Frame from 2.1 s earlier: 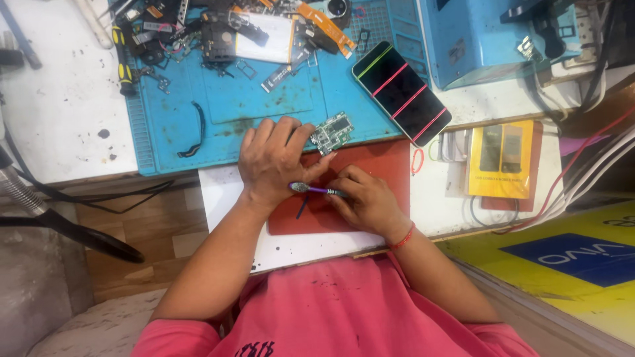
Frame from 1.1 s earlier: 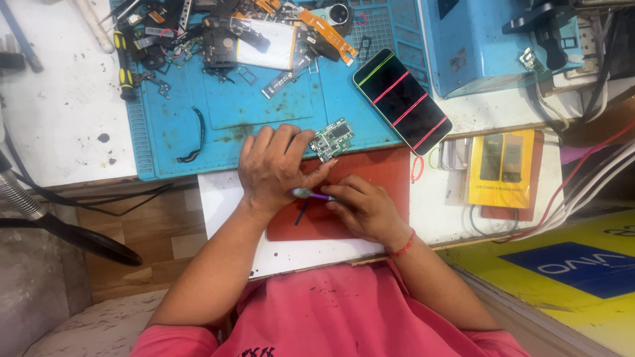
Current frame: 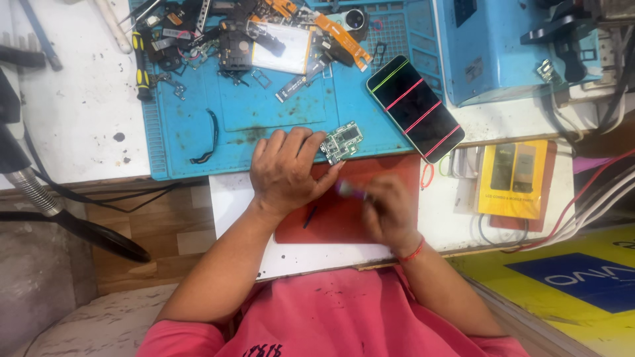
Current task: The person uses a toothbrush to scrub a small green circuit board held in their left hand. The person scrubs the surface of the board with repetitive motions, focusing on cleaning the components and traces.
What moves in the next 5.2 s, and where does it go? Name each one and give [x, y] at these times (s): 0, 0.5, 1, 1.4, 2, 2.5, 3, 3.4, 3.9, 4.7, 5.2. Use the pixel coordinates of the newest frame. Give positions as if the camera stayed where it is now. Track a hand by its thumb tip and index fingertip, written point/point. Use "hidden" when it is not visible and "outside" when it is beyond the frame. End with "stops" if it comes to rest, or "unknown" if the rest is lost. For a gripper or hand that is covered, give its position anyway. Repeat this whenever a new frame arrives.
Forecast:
purple toothbrush: [369, 198] [343, 201] [341, 201] [369, 178] [354, 181] [360, 174] [372, 160] [366, 170] [372, 168] [374, 163] [367, 173]
right hand: [365, 196]/[359, 182] [341, 205]/[336, 196] [343, 204]/[335, 192] [379, 193]/[368, 170] [375, 195]/[349, 161] [367, 189]/[352, 158] [377, 175]/[358, 145] [374, 182]/[355, 154] [378, 182]/[360, 151] [374, 174]/[357, 146] [376, 191]/[358, 162]

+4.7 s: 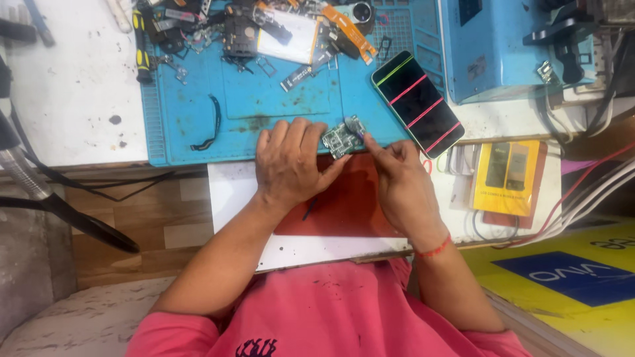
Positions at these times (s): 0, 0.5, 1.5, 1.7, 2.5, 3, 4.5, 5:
purple toothbrush: [378, 155] [370, 165] [356, 171] [367, 164] [366, 171] [362, 172] stops
left hand: [346, 156]/[322, 129] [341, 152]/[323, 125] [334, 159]/[332, 122] [336, 158]/[334, 124] [344, 157]/[328, 129] [341, 162]/[327, 133] [337, 158]/[323, 132] [336, 160]/[324, 132]
right hand: [377, 166]/[361, 136] [378, 182]/[362, 153] [372, 182]/[354, 153] [381, 181]/[360, 150] [378, 187]/[358, 156] [375, 188]/[357, 157] [370, 185]/[349, 153] [372, 185]/[356, 157]

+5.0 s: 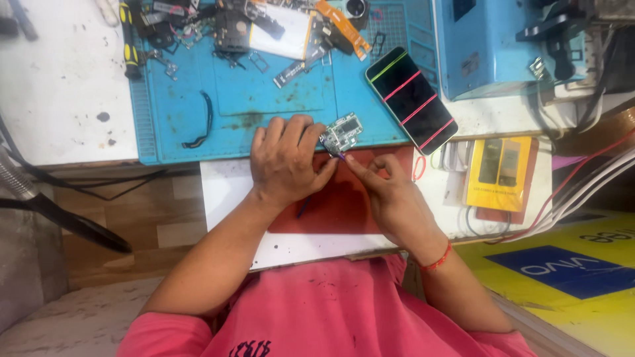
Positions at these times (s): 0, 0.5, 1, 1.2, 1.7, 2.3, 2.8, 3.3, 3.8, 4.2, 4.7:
purple toothbrush: [359, 167] [367, 163] [350, 154] [367, 165] [360, 161] [372, 173] [321, 205] [342, 231] [296, 170] [296, 158] [299, 148]
left hand: [335, 156]/[323, 128] [336, 155]/[321, 126] [337, 153]/[320, 111] [337, 154]/[318, 112] [338, 153]/[322, 126] [337, 146]/[323, 114] [322, 190]/[329, 212] [346, 233]/[336, 252] [290, 190]/[303, 160] [291, 175]/[302, 146] [294, 166]/[305, 139]
right hand: [371, 181]/[355, 154] [378, 173]/[359, 147] [362, 176]/[343, 146] [374, 177]/[356, 149] [374, 178]/[353, 149] [373, 174]/[372, 161] [351, 209]/[357, 189] [382, 222]/[374, 208] [340, 153]/[345, 118] [345, 153]/[353, 121] [353, 152]/[351, 119]

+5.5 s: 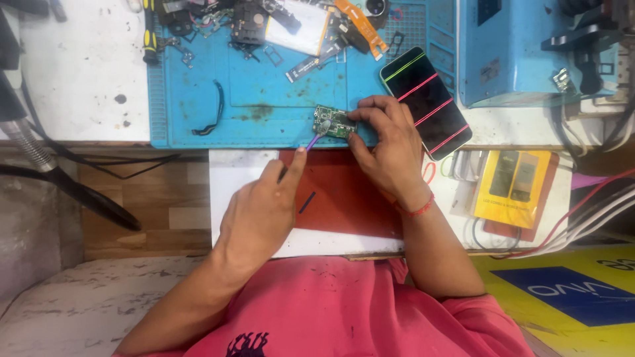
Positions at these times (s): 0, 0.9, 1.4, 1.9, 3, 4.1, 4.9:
purple toothbrush: [298, 157] [315, 160] [305, 158] [319, 155] [295, 149] [307, 157] [304, 158]
left hand: [283, 191]/[301, 151] [301, 187]/[323, 150] [293, 181]/[311, 146] [305, 181]/[324, 145] [289, 162]/[307, 137] [298, 176]/[317, 149] [291, 180]/[311, 145]
right hand: [352, 137]/[354, 117] [352, 135]/[362, 111] [354, 135]/[363, 113] [343, 135]/[346, 103] [343, 138]/[346, 109] [347, 130]/[347, 99] [346, 132]/[349, 102]

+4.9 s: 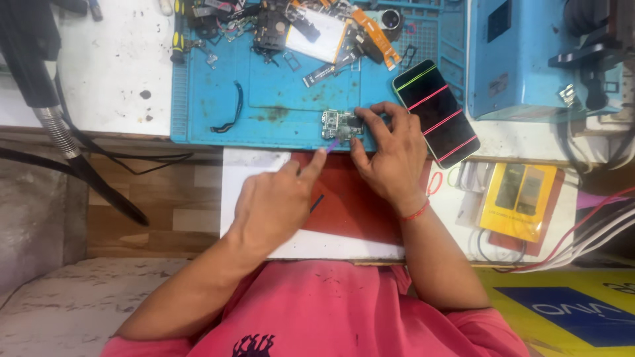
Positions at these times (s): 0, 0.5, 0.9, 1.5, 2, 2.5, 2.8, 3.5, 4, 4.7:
purple toothbrush: [314, 162] [310, 162] [301, 150] [300, 148] [300, 151] [304, 158] [305, 152] [319, 158] [326, 145] [325, 155]
left hand: [300, 183]/[321, 150] [299, 182]/[319, 152] [290, 169]/[311, 134] [296, 163]/[308, 140] [292, 165]/[311, 135] [297, 176]/[314, 146] [301, 169]/[314, 145] [302, 184]/[324, 149] [310, 169]/[328, 133] [315, 182]/[332, 145]

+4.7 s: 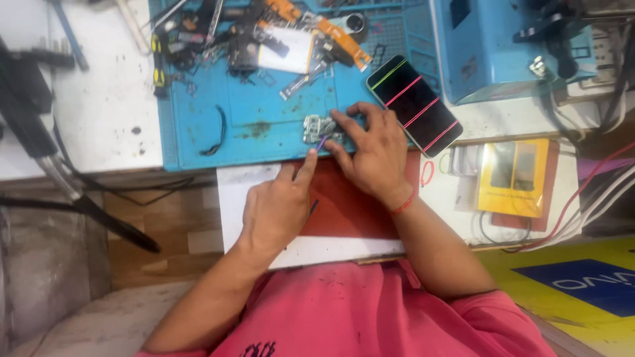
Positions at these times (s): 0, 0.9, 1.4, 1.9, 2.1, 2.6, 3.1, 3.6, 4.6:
purple toothbrush: [308, 161] [295, 166] [296, 164] [298, 165] [292, 167] [288, 167] [285, 170] [291, 171] [281, 163]
left hand: [302, 187]/[313, 151] [282, 192]/[297, 152] [283, 186]/[300, 150] [286, 188]/[303, 153] [280, 191]/[296, 154] [277, 192]/[291, 155] [276, 194]/[288, 160] [281, 197]/[295, 163] [278, 180]/[290, 154]

